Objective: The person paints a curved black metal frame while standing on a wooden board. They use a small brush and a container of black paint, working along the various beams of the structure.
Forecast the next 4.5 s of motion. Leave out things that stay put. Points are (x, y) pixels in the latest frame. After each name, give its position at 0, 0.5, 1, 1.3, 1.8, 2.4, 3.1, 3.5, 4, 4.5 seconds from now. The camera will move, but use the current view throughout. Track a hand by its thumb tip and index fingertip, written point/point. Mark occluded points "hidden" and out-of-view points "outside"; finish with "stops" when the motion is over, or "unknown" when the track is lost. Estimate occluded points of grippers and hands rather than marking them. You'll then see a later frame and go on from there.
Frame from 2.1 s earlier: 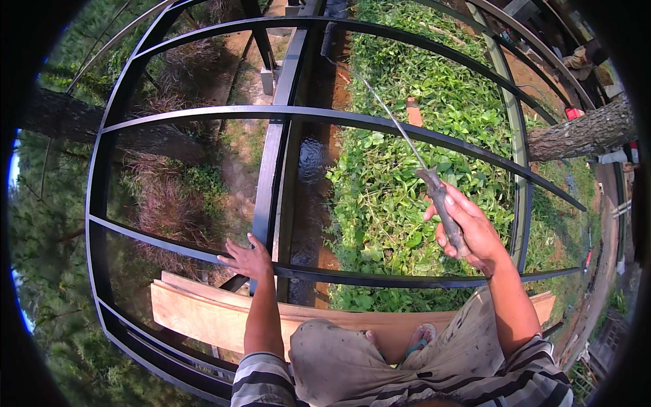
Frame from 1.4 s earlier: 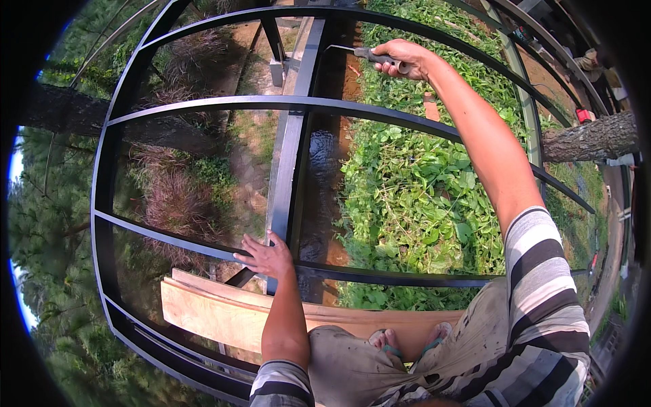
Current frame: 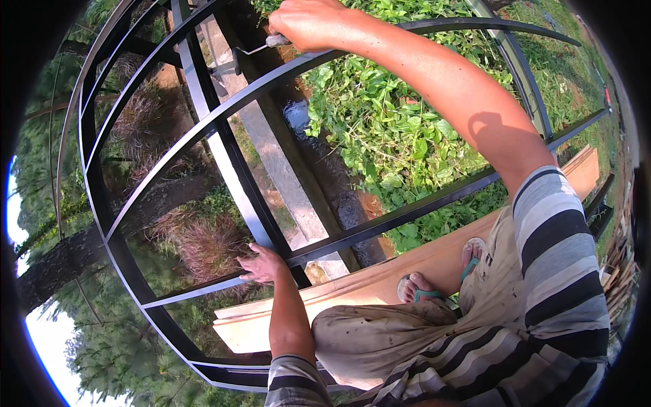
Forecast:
long-handled paint roller: (264, 46) (202, 51) (203, 68) (218, 71) outside hidden hidden hidden hidden hidden
left hand: (251, 244)/(239, 259) (252, 242)/(240, 259) (251, 244)/(239, 259) (251, 245)/(239, 260) (250, 242)/(236, 258) (333, 321)/(328, 314) (602, 196)/(584, 201) unknown
right hand: (289, 34)/(285, 28) outside/(205, 0) (219, 5)/(196, 13) (244, 7)/(223, 14) outside unknown

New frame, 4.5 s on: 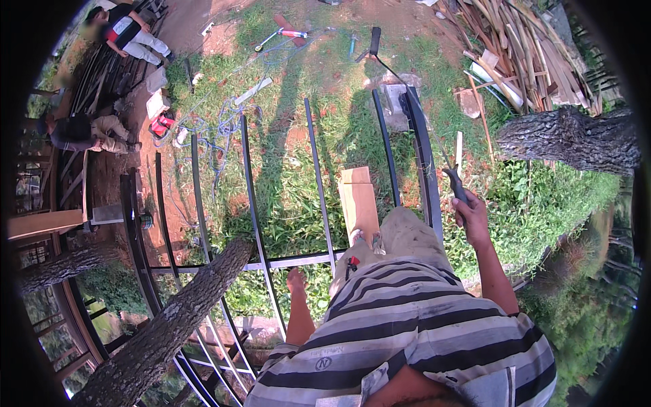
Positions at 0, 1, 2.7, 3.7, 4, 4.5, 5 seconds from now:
long-handled paint roller: (425, 117) (320, 2) (159, 75) (136, 149) (136, 160) (135, 172) (120, 201)
left hand: (297, 266)/(298, 267) (296, 130)/(296, 139) (213, 107)/(217, 107) (176, 150)/(181, 149) (174, 155)/(178, 153) (172, 176)/(176, 175) (172, 208)/(177, 207)
right hand: (455, 200)/(455, 189) (333, 18)/(335, 19) (164, 68)/(167, 65) (138, 138)/(139, 134) (135, 150)/(136, 146) (136, 158)/(137, 154) (122, 187)/(123, 183)

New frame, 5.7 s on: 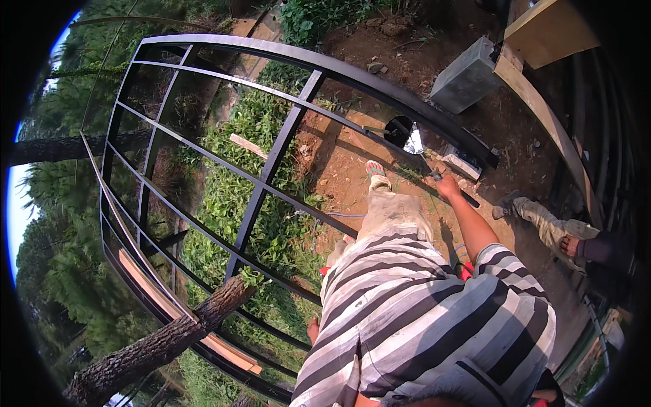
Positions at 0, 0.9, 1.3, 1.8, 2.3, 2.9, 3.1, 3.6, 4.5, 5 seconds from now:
long-handled paint roller: (419, 158) (413, 136) (415, 133) (411, 132) (408, 136) (419, 135) (411, 140) (416, 135) stops
left hand: (314, 312)/(315, 309) (312, 295)/(310, 293) (313, 288)/(311, 286) (315, 280)/(314, 278) (322, 278)/(319, 276) (326, 273)/(324, 271) (319, 275)/(318, 273) (317, 267)/(316, 266) (321, 230)/(320, 230) (323, 242)/(324, 242)
right hand: (440, 180)/(443, 184) (419, 153)/(420, 151) (426, 152)/(425, 146) (426, 145)/(424, 149) (418, 144)/(419, 141) (423, 147)/(421, 151) (422, 149)/(419, 153) (427, 148)/(426, 150) (426, 141)/(423, 144) (426, 138)/(424, 141)

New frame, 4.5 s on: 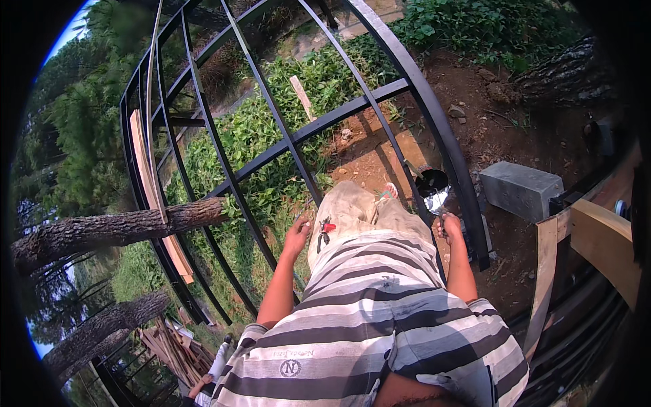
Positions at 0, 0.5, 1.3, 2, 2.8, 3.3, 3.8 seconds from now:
long-handled paint roller: (438, 203) (439, 207) (441, 207) (438, 208) (437, 211) (451, 218) (408, 57)
left hand: (308, 225)/(308, 221) (304, 231)/(305, 230) (285, 194)/(289, 193) (296, 175)/(284, 176) (295, 175)/(283, 176) (292, 160)/(287, 166) (283, 126)/(280, 134)
right hand: (443, 214)/(440, 213) (445, 212)/(441, 213) (452, 214)/(448, 216) (446, 222)/(446, 220) (444, 230)/(442, 228) (479, 249)/(478, 243) (454, 97)/(458, 90)

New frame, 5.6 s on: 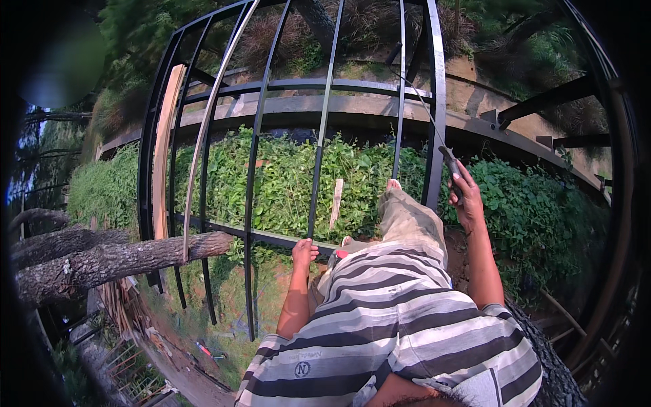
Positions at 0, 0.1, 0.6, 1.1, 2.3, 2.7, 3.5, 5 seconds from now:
long-handled paint roller: (429, 117) (430, 107) (396, 83) (337, 101) (308, 98) (305, 96) (313, 98) (312, 98)
left hand: (310, 238)/(311, 240) (311, 227)/(312, 229) (311, 195)/(309, 194) (352, 167)/(352, 170) (362, 140)/(363, 143) (362, 136)/(364, 139) (360, 141)/(361, 142) (353, 155)/(354, 155)
right hand: (455, 175)/(456, 161) (458, 165)/(458, 152) (425, 129)/(426, 120) (363, 127)/(364, 114) (312, 102)/(315, 96) (307, 99)/(310, 94) (324, 106)/(328, 99) (326, 111)/(329, 104)

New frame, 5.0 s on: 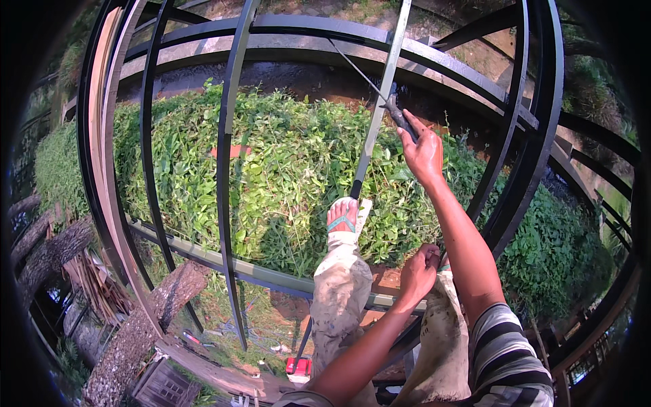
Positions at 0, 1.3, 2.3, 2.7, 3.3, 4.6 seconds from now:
long-handled paint roller: (368, 81) (509, 153) (482, 134) (521, 167) (484, 130) (512, 155)
left hand: (435, 255)/(435, 250) (429, 261)/(428, 263) (435, 263)/(435, 262) (430, 266)/(430, 266) (431, 265)/(430, 265) (434, 260)/(435, 260)
right hand: (401, 130)/(406, 111) (524, 204)/(530, 185) (499, 183)/(504, 167) (532, 214)/(537, 201) (500, 174)/(505, 160) (528, 204)/(533, 189)

